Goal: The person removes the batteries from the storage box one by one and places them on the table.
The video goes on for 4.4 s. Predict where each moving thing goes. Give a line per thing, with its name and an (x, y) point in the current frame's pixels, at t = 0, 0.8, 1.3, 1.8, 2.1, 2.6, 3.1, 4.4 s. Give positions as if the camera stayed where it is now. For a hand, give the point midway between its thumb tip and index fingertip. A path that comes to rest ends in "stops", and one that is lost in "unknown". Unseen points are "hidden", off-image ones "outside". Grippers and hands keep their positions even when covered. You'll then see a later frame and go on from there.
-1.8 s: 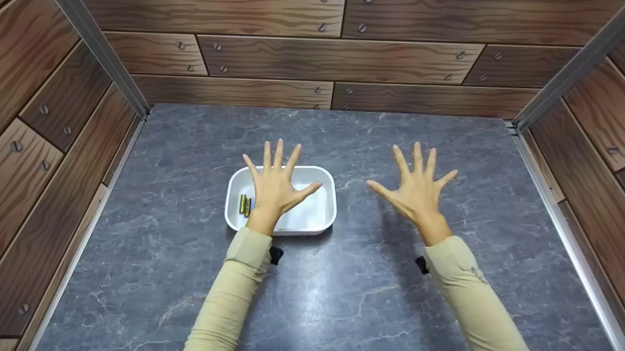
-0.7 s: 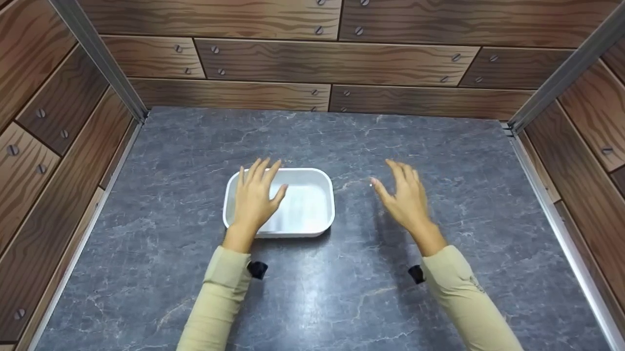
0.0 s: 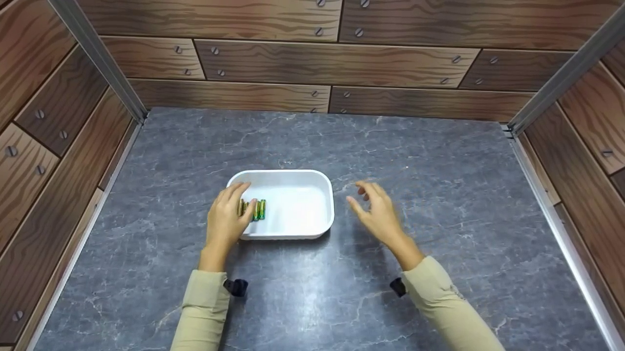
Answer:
white plastic storage box: (279, 205) (279, 205) (278, 204) (282, 204) (288, 204) (295, 204) (296, 203) (301, 204)
green and yellow battery: (263, 210) (263, 210) (263, 210) (263, 210) (263, 210) (263, 210) (263, 210) (282, 206)
left hand: (264, 195) (243, 203) (242, 203) (246, 206) (252, 206) (260, 204) (260, 203) (266, 204)
right hand: (358, 195) (323, 211) (307, 214) (299, 215) (297, 216) (295, 215) stops

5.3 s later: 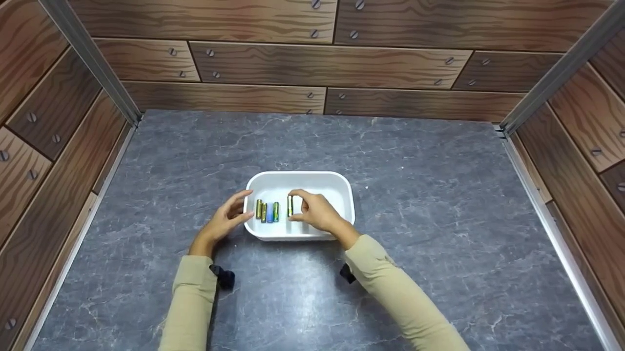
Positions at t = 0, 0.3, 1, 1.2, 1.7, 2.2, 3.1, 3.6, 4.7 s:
green and yellow battery: (290, 206) (297, 205) (324, 202) (334, 201) (351, 202) (360, 202) (361, 206) stops
right hand: (298, 210) (305, 210) (331, 208) (340, 207) (357, 207) (366, 207) (367, 210) (366, 210) (365, 199)

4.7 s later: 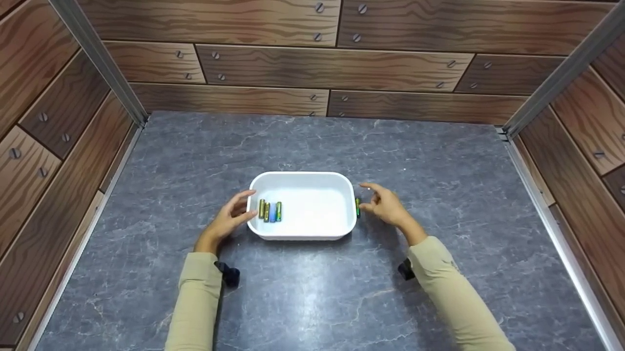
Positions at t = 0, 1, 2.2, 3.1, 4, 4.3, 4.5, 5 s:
right hand: (367, 200) (330, 200) (295, 213) (290, 215) (288, 216) (289, 214) stops

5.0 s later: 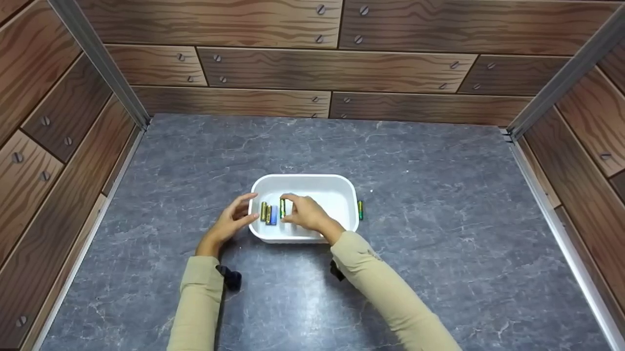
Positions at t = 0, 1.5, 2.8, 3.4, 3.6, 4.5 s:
green and yellow battery: (282, 208) (304, 204) (340, 205) (356, 204) (362, 206) (368, 209)
right hand: (292, 213) (311, 209) (345, 211) (361, 210) (366, 211) (374, 214)

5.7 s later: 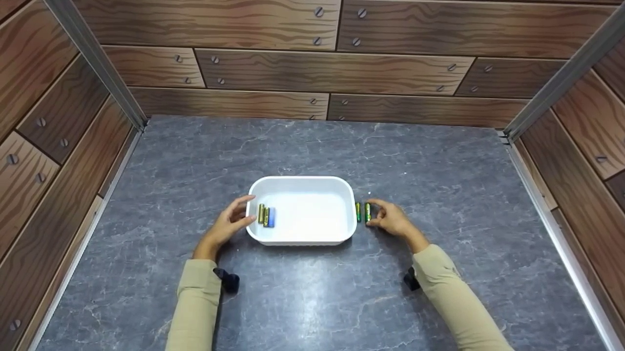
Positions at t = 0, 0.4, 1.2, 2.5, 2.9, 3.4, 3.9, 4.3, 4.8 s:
right hand: (374, 216) (375, 216) (372, 209) (332, 213) (318, 218) (303, 221) (293, 220) (285, 220) (283, 221)

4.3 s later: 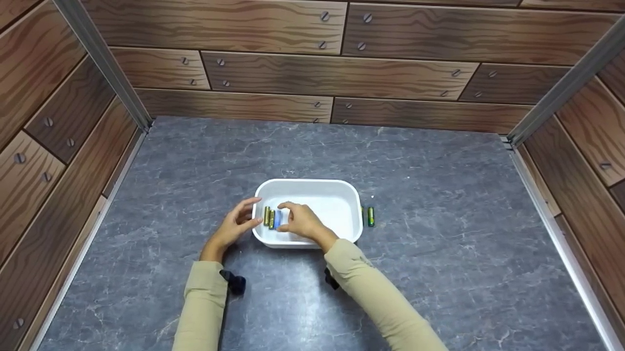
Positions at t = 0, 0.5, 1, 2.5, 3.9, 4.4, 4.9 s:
blue battery: (277, 220) (277, 220) (278, 219) (281, 215) (296, 215) (310, 215) (322, 210)
right hand: (288, 223) (286, 224) (287, 223) (289, 219) (302, 220) (316, 219) (327, 214)

